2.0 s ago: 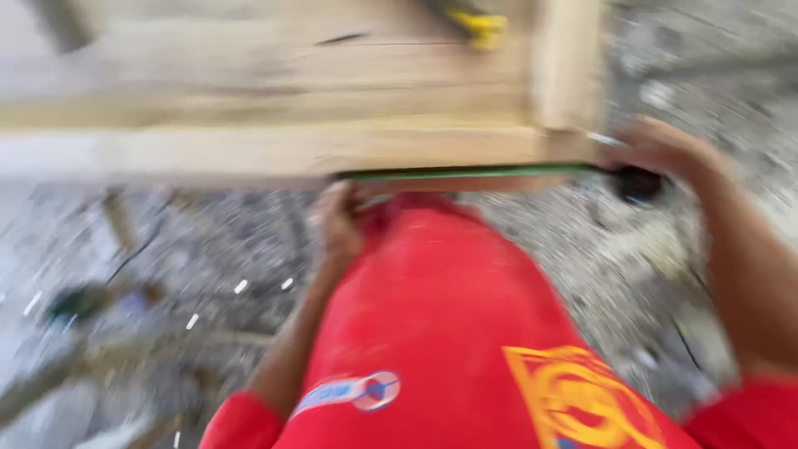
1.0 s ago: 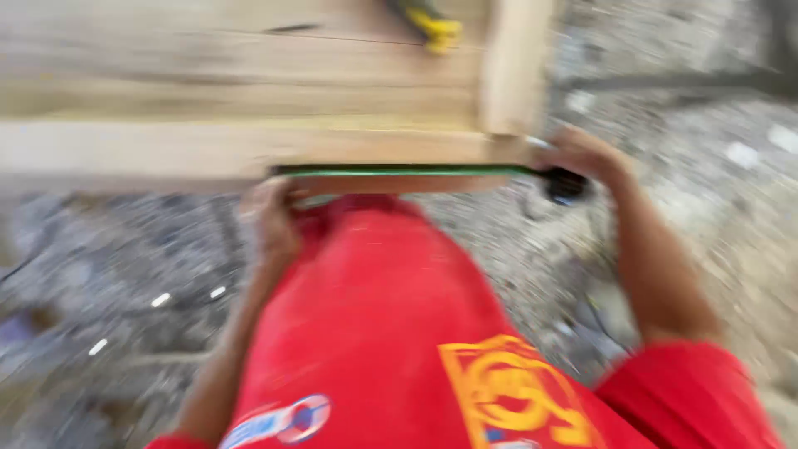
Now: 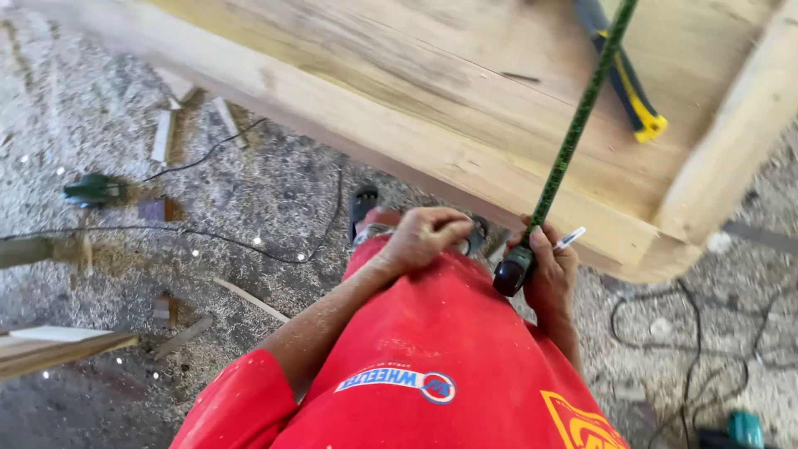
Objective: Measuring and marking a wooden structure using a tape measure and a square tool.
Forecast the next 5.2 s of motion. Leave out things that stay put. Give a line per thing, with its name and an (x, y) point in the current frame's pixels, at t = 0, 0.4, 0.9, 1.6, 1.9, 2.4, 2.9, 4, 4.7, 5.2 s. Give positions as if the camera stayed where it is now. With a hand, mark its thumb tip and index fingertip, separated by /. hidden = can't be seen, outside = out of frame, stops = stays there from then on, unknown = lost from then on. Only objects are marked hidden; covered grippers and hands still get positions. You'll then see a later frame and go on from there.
black tape measure with green blade: (514, 269) (459, 256) (188, 185) (125, 4) outside outside stops
white pen: (569, 239) (539, 203) (303, 142) (362, 18) outside (349, 25) (243, 82) outside (252, 64) (258, 58)
metal try square with black handle: hidden outside outside outside outside outside (168, 37) (178, 66) (141, 67) (142, 63)
left hand: (460, 222)/(465, 218) (429, 227)/(435, 219) (263, 182)/(252, 151) (250, 31)/outside outside (218, 69)/(226, 62) (213, 106)/(228, 98) (223, 112)/(226, 103) (186, 100)/(195, 101) (188, 98)/(196, 99)
right hand: (537, 232)/(524, 221) (507, 203)/(496, 199) (286, 156)/(282, 160) (344, 33)/(352, 41) outside (327, 51)/(345, 35) (236, 100)/(239, 76) (258, 30)/(279, 21) (249, 102)/(264, 76) (253, 99)/(268, 68)

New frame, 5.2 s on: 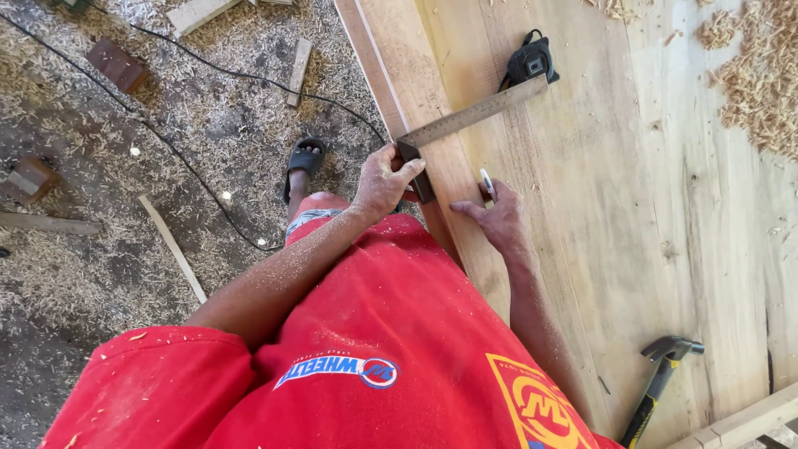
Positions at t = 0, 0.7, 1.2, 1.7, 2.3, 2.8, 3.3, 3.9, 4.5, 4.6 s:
black tape measure with green blade: (530, 64) (530, 64) (530, 64) (530, 64) (530, 64) (530, 64) (530, 64) (647, 192) (516, 302) (519, 265)
white pen: (487, 185) (489, 186) (476, 102) (510, 80) (464, 132) (665, 388) (622, 382) (566, 376) (562, 346) (571, 362)
metal try square with black handle: (439, 128) (441, 131) (428, 139) (434, 132) (496, 140) (550, 107) (595, 81) (693, 158) stops
left hand: (420, 161)/(417, 159) (424, 163)/(415, 160) (427, 165)/(417, 161) (426, 163)/(417, 159) (434, 181)/(424, 173) (482, 118)/(481, 85) (582, 140)/(608, 125) (643, 192)/(656, 185) (552, 353)/(595, 336) (543, 299)/(558, 297)
right hand: (454, 205)/(480, 189) (457, 207)/(484, 196) (454, 102)/(454, 107) (481, 96)/(483, 95) (435, 141)/(438, 138) (627, 384)/(633, 375) (505, 370)/(511, 364) (562, 374)/(560, 367) (543, 342)/(531, 341) (544, 353)/(537, 350)

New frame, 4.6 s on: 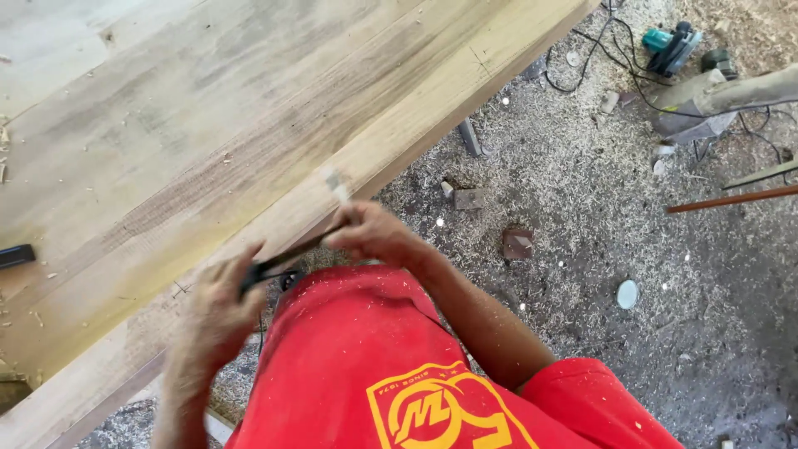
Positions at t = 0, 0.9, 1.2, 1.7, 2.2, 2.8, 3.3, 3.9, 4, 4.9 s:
black tape measure with green blade: (249, 278) (50, 373) (66, 340) (47, 344) (49, 338) (49, 337) (49, 337) (38, 332) (43, 330) (33, 387)
white pen: (338, 190) (424, 90) (442, 76) (432, 68) (435, 67) (431, 65) (431, 65) (435, 79) (435, 76) (411, 89)
left hand: (256, 286)/(260, 247) (79, 363)/(67, 366) (99, 328)/(83, 329) (85, 325)/(65, 330) (90, 320)/(68, 324) (89, 319)/(68, 323) (89, 320)/(67, 322) (77, 319)/(56, 321) (80, 318)/(59, 320) (70, 369)/(69, 374)
right hand: (328, 240)/(334, 236) (408, 108)/(421, 120) (441, 92)/(436, 100) (415, 87)/(428, 95) (417, 87)/(432, 96) (414, 86)/(427, 93) (414, 85)/(428, 93) (421, 97)/(436, 106) (415, 96)/(430, 104) (392, 107)/(412, 123)

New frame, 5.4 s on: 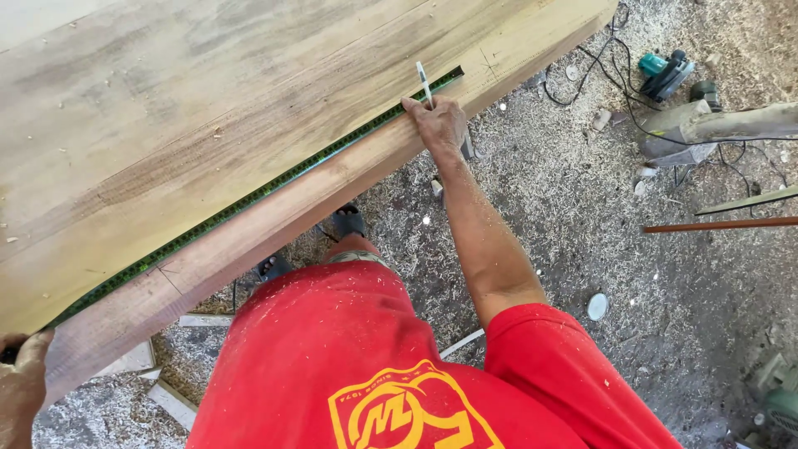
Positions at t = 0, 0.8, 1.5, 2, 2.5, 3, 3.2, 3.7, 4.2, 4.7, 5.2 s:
black tape measure with green blade: (11, 353) (10, 351) (12, 349) (14, 354) (10, 371) (16, 369) (21, 365) (2, 362) (13, 341) (28, 330) (23, 333)
white pen: (425, 85) (429, 84) (430, 86) (429, 87) (500, 55) (517, 45) (514, 45) (506, 28) (515, 39) (501, 44) (501, 45)
left hand: (47, 336)/(42, 347) (49, 332)/(45, 342) (51, 331)/(40, 345) (52, 333)/(41, 348) (50, 346)/(41, 357) (55, 345)/(52, 356) (62, 339)/(55, 351) (41, 346)/(28, 350) (56, 321)/(43, 331) (67, 316)/(50, 321) (64, 318)/(50, 326)
right hand: (400, 102)/(422, 117) (404, 101)/(424, 118) (404, 103)/(425, 119) (405, 104)/(425, 120) (477, 74)/(472, 82) (494, 50)/(493, 64) (494, 49)/(493, 58) (485, 36)/(480, 34) (489, 47)/(484, 39) (479, 58)/(474, 51) (483, 59)/(475, 52)

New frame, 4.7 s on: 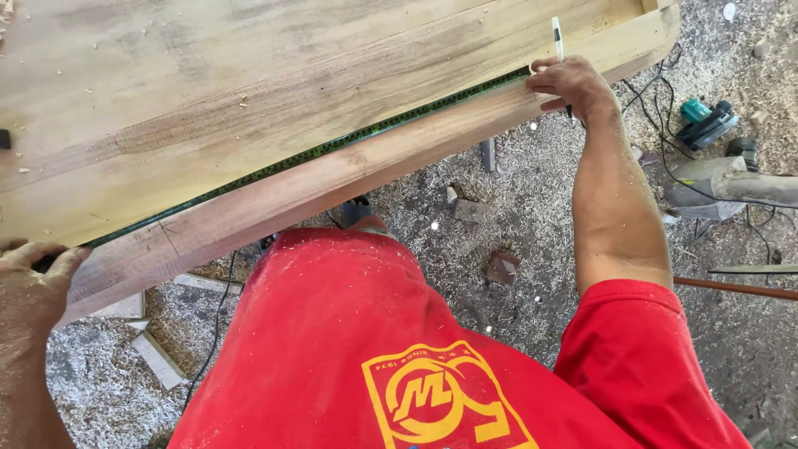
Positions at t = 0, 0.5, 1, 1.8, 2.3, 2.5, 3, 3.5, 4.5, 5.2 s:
black tape measure with green blade: (42, 262) (37, 264) (38, 271) (24, 279) stops
white pen: (561, 62) (561, 63) (562, 66) (601, 86) (553, 119) (551, 124) stops
left hand: (82, 255)/(64, 256) (78, 256)/(64, 261) (78, 262)/(67, 269) (67, 268)/(55, 276) stops
right hand: (536, 72)/(531, 64) (539, 74)/(533, 66) (541, 72)/(532, 68) (609, 58)/(558, 84) (529, 103)/(528, 100) (524, 107)/(524, 105) stops

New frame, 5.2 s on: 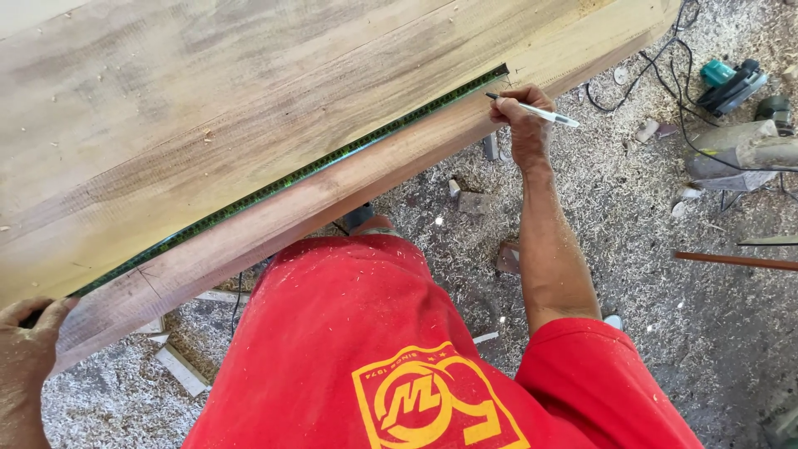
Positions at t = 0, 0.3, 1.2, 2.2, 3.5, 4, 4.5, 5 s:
black tape measure with green blade: (31, 318) (31, 318) (30, 318) (28, 317) (28, 320) (44, 284) (52, 278) (47, 318)
white pen: (532, 110) (534, 110) (533, 110) (532, 109) (514, 110) (535, 113) (585, 66) (493, 12)
left hand: (70, 302)/(60, 309) (70, 303)/(59, 309) (69, 302)/(59, 308) (68, 303)/(56, 309) (68, 305)/(56, 312) (86, 272)/(76, 279) (92, 260)/(81, 267) (142, 229)/(128, 229)
right hand: (503, 96)/(502, 94) (503, 96)/(503, 94) (503, 96)/(503, 94) (501, 97)/(500, 95) (483, 98)/(481, 96) (504, 98)/(503, 97) (616, 25)/(584, 41) (454, 29)/(462, 39)

